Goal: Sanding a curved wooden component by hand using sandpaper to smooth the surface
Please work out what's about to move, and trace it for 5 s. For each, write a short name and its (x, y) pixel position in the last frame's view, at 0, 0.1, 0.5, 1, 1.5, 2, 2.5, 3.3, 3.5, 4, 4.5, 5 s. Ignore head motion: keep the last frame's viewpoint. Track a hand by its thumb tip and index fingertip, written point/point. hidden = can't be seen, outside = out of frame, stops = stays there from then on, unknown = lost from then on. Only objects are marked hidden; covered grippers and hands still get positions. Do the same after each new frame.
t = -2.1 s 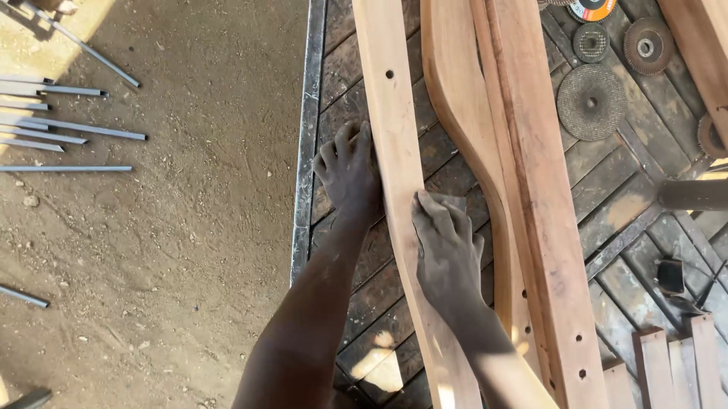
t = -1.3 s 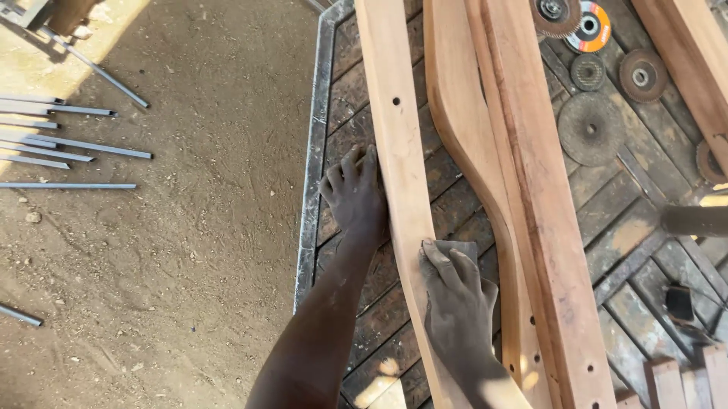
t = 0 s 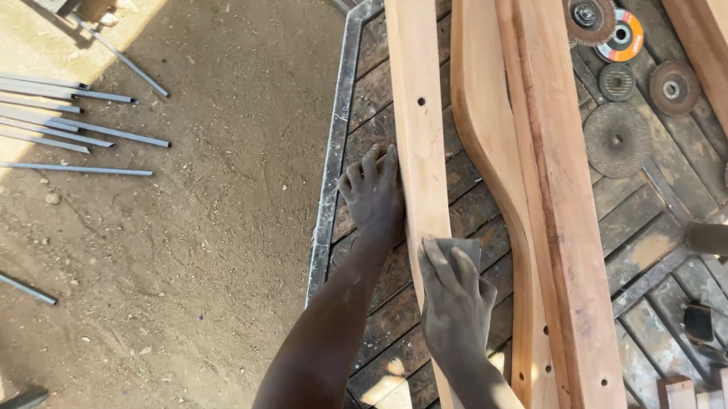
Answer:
long slightly curved wooden slat with holes: (429, 222) (418, 207) (419, 153) (420, 181) (421, 176) (421, 187) (407, 195) (400, 196) (394, 210) (407, 213) (402, 198) (400, 211)
dark folded sandpaper: (457, 256) (442, 231) (445, 175) (441, 212) (433, 199) (439, 226) (425, 251) (426, 218) (422, 188) (437, 242) (428, 228) (425, 190)
left hand: (388, 179)/(385, 149) (390, 182)/(385, 149) (396, 172)/(390, 148) (395, 179)/(390, 149) (393, 175)/(386, 151) (405, 93)/(379, 79) (401, 100)/(366, 93) (408, 23)/(379, 38) (395, 49)/(368, 42) (397, 47)/(350, 22) (400, 43)/(354, 27) (402, 43)/(352, 29)
right hand: (430, 292)/(416, 247) (427, 272)/(412, 232) (409, 211)/(408, 174) (415, 242)/(408, 196) (414, 201)/(421, 197) (420, 210)/(459, 184) (410, 241)/(444, 224) (416, 195)/(439, 186) (415, 174)/(438, 167) (422, 225)/(448, 216) (420, 201)/(436, 208) (416, 177)/(435, 180)

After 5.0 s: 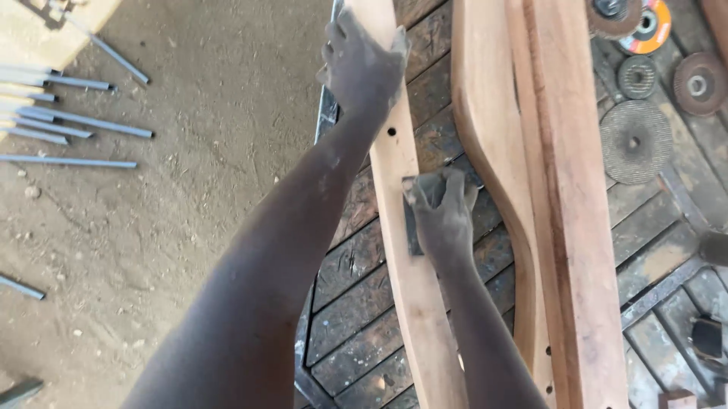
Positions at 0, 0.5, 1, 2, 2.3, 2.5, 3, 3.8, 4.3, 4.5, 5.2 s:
long slightly curved wooden slat with holes: (396, 222) (397, 214) (394, 205) (390, 203) (392, 205) (390, 197) (406, 221) (390, 204) (403, 234) (404, 229) (390, 209)
dark folded sandpaper: (422, 204) (418, 241) (415, 199) (413, 184) (414, 191) (411, 212) (408, 169) (407, 181) (401, 185) (400, 176) (406, 183)
right hand: (412, 191)/(434, 192) (412, 198)/(435, 188) (410, 167)/(428, 173) (412, 154)/(427, 168) (413, 159)/(430, 162) (412, 170)/(425, 183) (396, 136)/(421, 145) (399, 144)/(419, 155) (400, 145)/(420, 158) (398, 135)/(420, 149) (399, 143)/(418, 153)

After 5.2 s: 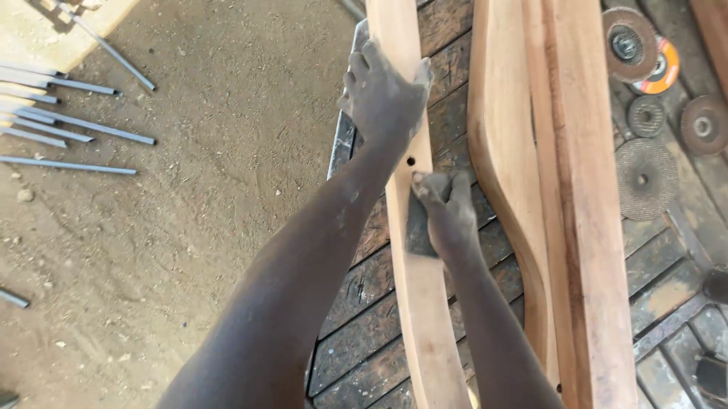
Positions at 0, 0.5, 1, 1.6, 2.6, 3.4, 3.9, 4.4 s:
long slightly curved wooden slat with holes: (403, 239) (414, 265) (419, 253) (416, 259) (408, 213) (411, 215) (413, 217) (411, 204)
dark folded sandpaper: (423, 216) (416, 217) (416, 202) (414, 210) (410, 249) (419, 191) (418, 263) (422, 223)
right hand: (419, 177)/(434, 186) (423, 171)/(436, 182) (417, 160)/(435, 175) (416, 171)/(429, 185) (404, 225)/(441, 209) (401, 178)/(445, 169) (407, 239)/(452, 229) (414, 199)/(450, 198)

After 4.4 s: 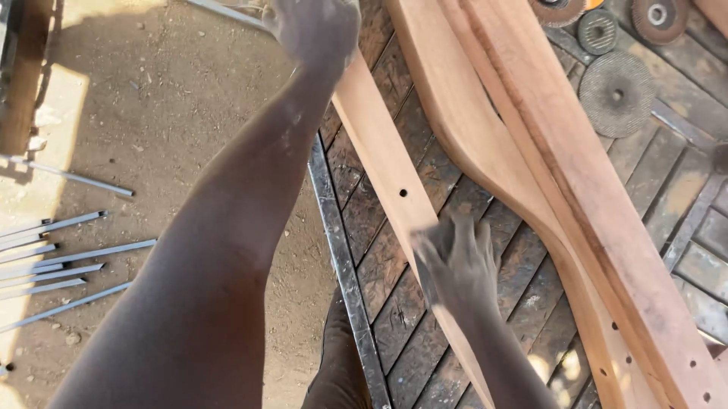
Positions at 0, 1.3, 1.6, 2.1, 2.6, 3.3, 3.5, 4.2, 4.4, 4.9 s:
long slightly curved wooden slat with holes: (414, 222) (386, 192) (395, 211) (402, 222) (419, 239) (418, 242) (420, 244) (394, 208) (411, 230) (406, 215)
dark folded sandpaper: (432, 252) (419, 234) (364, 153) (381, 167) (392, 183) (397, 185) (406, 189) (424, 231) (387, 172) (376, 150)
left hand: (328, 16)/(334, 3) (284, 27)/outside (284, 23)/outside (286, 24)/outside (284, 23)/outside (282, 23)/outside (283, 23)/outside (282, 30)/outside (284, 28)/outside (284, 22)/outside
right hand: (416, 237)/(447, 214) (401, 220)/(426, 198) (345, 115)/(373, 112) (373, 137)/(389, 144) (378, 152)/(391, 157) (379, 150)/(398, 155) (385, 156)/(406, 156) (406, 195)/(425, 201) (374, 141)/(393, 150) (357, 125)/(385, 131)

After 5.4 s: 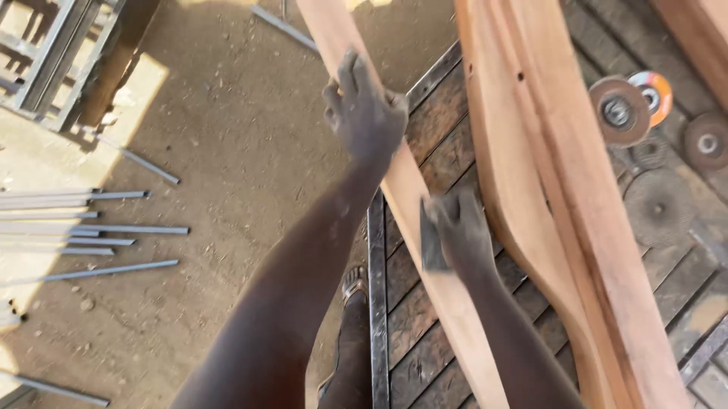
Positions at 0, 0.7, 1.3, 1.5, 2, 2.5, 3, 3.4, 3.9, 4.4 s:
long slightly curved wooden slat with holes: (447, 282) (455, 277) (453, 280) (461, 293) (461, 294) (451, 285) (430, 242) (491, 353) (509, 407) (511, 405)
dark folded sandpaper: (436, 233) (442, 218) (485, 333) (516, 376) (485, 350) (467, 325) (444, 283) outside outside outside
left hand: (388, 96)/(360, 58) (389, 99)/(361, 57) (387, 99)/(364, 57) (387, 99)/(365, 61) (385, 101)/(363, 64) (386, 96)/(367, 63) (389, 95)/(372, 53) (449, 215)/(439, 180) (441, 335)/(478, 308) (464, 357)/(500, 340)
right hand: (435, 201)/(449, 213) (434, 194)/(453, 207) (476, 303)/(487, 305) (494, 345)/(515, 327) (467, 331)/(492, 312) (456, 306)/(480, 286) (438, 279)/(471, 245) (514, 406)/(567, 382) outside outside

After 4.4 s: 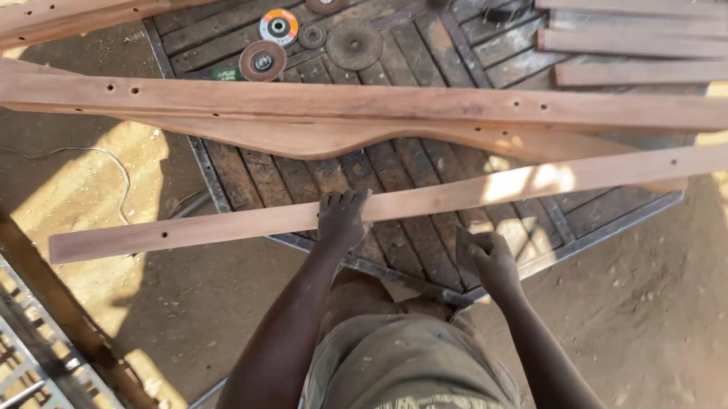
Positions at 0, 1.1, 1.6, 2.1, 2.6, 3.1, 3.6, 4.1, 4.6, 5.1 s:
long slightly curved wooden slat with holes: (404, 204) (385, 208) (374, 210) (303, 208) (305, 202) (319, 192) (337, 193) (326, 192) (293, 190) (287, 194)
dark folded sandpaper: (470, 250) (366, 218) (372, 242) (270, 221) (151, 235) (197, 220) (209, 220) (215, 223) (213, 213) (267, 176)
left hand: (362, 221)/(363, 194) (230, 268)/(205, 238) (210, 252)/(199, 228) (72, 236)/(70, 239) (54, 211)/(61, 225) (77, 177)/(81, 190) (93, 185)/(92, 194) (95, 188)/(87, 190) (101, 173)/(98, 174) (113, 184)/(111, 180)
right hand: (467, 247)/(472, 237) (371, 226)/(361, 202) (378, 252)/(375, 230) (264, 231)/(274, 207) (111, 240)/(126, 219) (176, 239)/(182, 207) (187, 237)/(193, 204) (197, 241)/(201, 212) (212, 226)/(210, 204) (269, 174)/(271, 150)

